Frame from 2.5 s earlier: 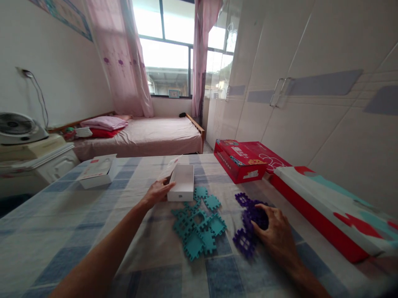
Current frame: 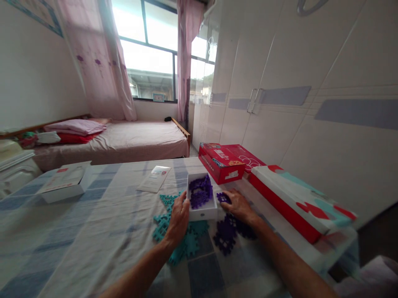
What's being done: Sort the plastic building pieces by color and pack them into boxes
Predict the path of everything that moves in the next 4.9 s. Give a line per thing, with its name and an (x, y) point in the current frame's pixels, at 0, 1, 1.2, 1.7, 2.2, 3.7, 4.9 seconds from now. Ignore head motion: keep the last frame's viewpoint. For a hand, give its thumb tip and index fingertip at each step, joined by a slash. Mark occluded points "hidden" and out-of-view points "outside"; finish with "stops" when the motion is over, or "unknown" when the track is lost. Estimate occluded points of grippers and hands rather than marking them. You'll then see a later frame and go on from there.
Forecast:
bunch of purple building pieces: (226, 236) (226, 236) (226, 236) (226, 236) (225, 235) (200, 190) hidden
right hand: (223, 202)/(222, 193) (198, 196)/(196, 190) (204, 187)/(204, 178) (197, 190)/(194, 184) (230, 259)/(221, 217) (210, 183)/(209, 172) (204, 198)/(203, 191)

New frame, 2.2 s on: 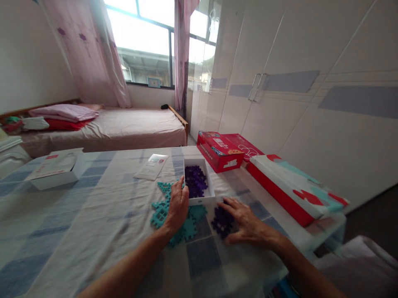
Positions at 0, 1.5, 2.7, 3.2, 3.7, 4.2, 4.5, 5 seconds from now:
white cardboard box tray: (198, 183) (200, 185) (196, 183) (196, 184) (215, 183) (255, 192) (254, 191) (257, 192)
bunch of purple building pieces: (196, 180) (198, 182) (195, 180) (195, 180) (213, 180) (254, 190) (254, 188) (256, 185)
bunch of purple building pieces: (223, 220) (199, 178) hidden hidden hidden hidden hidden hidden
left hand: (185, 186)/(187, 177) (186, 187)/(186, 178) (185, 187)/(185, 178) (185, 187)/(185, 178) (193, 187)/(193, 177) (181, 176)/(180, 170) (161, 171)/(147, 162) (158, 173)/(145, 165)
right hand: (227, 242)/(219, 204) (209, 171)/(208, 160) (202, 186)/(202, 179) (202, 181)/(198, 179) (229, 182)/(221, 175) (267, 188)/(268, 183) (255, 200)/(262, 185) (257, 207)/(261, 192)

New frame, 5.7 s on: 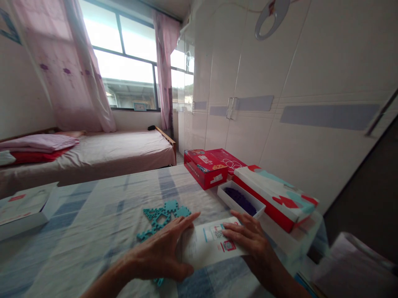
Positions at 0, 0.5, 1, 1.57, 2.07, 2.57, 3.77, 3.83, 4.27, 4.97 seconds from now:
white lid card with product picture: (215, 241) (242, 197) (241, 198) (242, 196) (245, 199) stops
white cardboard box tray: (25, 220) (25, 220) (25, 220) (25, 220) (25, 220) (24, 214) (143, 214) (143, 214) (146, 213) (151, 202)
white lid card with red logo: (25, 203) (25, 203) (25, 203) (25, 203) (25, 203) (24, 201) (108, 208) (106, 210) (106, 214) (106, 214)
left hand: (188, 273)/(198, 214) (188, 236)/(189, 220) (186, 239)/(188, 223) (183, 241)/(187, 226) (138, 213)/(133, 198) (49, 204)/(12, 209) (117, 216)/(97, 211) (117, 217)/(99, 210) (131, 220)/(133, 229) (137, 206)/(137, 200)
right hand: (234, 246)/(225, 232) (258, 208)/(249, 195) (237, 207)/(243, 191) (234, 197)/(241, 188) (224, 200)/(225, 183) (216, 212)/(212, 202) (173, 214)/(175, 200) (170, 215)/(173, 200) (158, 230)/(159, 212) (170, 233)/(167, 220)

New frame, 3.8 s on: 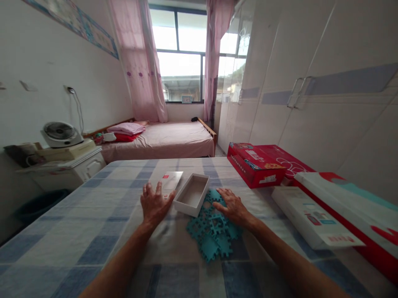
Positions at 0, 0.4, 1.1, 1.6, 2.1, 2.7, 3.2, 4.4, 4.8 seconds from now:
white cardboard box tray: (192, 195) (194, 195) (198, 186) (201, 186) (212, 187) (236, 189) stops
small teal building piece: hidden hidden (217, 212) (207, 185) (208, 176) (234, 188) (234, 188) hidden hidden
teal square building pieces: hidden hidden hidden (239, 229) (239, 229) (239, 229) (237, 228) (235, 187) (235, 187)
left hand: (173, 191)/(162, 182) (184, 197)/(184, 204) (188, 187)/(187, 182) (190, 187)/(191, 184) (194, 187)/(199, 184) (203, 200)/(206, 201) (200, 198)/(204, 203) (200, 199)/(204, 197) (201, 200)/(204, 198)
right hand: (215, 203)/(217, 190) (205, 213)/(205, 197) (215, 220)/(213, 207) (213, 180)/(213, 169) (223, 192)/(221, 191) (245, 246)/(238, 215) (242, 239)/(231, 223) outside/(208, 235) (218, 259)/(210, 240)

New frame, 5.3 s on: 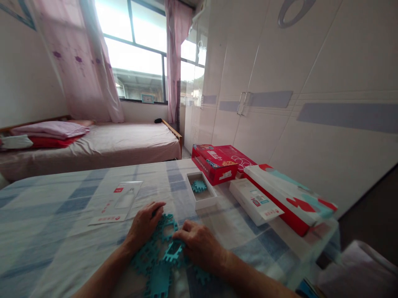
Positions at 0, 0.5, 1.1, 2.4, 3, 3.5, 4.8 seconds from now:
bunch of teal building pieces: (148, 253) (148, 253) (148, 253) (157, 218) (197, 180) (199, 189) (199, 189)
teal square frame piece: (175, 251) (181, 233) (198, 189) hidden hidden hidden hidden
teal solid square piece: (201, 272) (201, 272) (201, 272) (201, 272) (201, 272) (201, 272) (201, 189)
left hand: (163, 208)/(167, 205) (162, 208)/(167, 205) (155, 202)/(159, 193) (152, 197)/(158, 194) (151, 197)/(159, 195) stops
right hand: (182, 246)/(173, 242) (191, 229)/(179, 225) (162, 246)/(160, 210) (160, 231)/(162, 199) (192, 188)/(196, 169) (206, 251)/(199, 220) (205, 185)/(203, 182)

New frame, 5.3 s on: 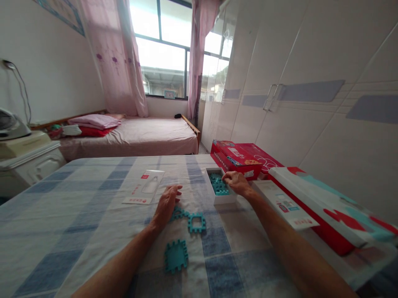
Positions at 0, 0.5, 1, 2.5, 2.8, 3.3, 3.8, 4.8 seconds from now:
small teal triangular pieces: (180, 214) (180, 214) (180, 214) (184, 224) (173, 261) (199, 216) (214, 179) (204, 196)
teal solid square piece: (176, 256) (176, 256) (176, 256) (176, 256) (169, 274) (206, 219) (218, 183) hidden
left hand: (177, 187)/(184, 189) (176, 187)/(183, 190) (167, 184)/(175, 186) (165, 183)/(174, 186) (166, 184)/(175, 187) (167, 185)/(175, 187) (168, 184)/(176, 186) (201, 199)/(205, 193)
right hand: (225, 180)/(220, 182) (216, 182)/(213, 180) (193, 232)/(191, 214) (184, 237)/(181, 222) (175, 286)/(170, 256) (200, 222)/(201, 208) (223, 178)/(222, 175) (229, 186)/(225, 184)

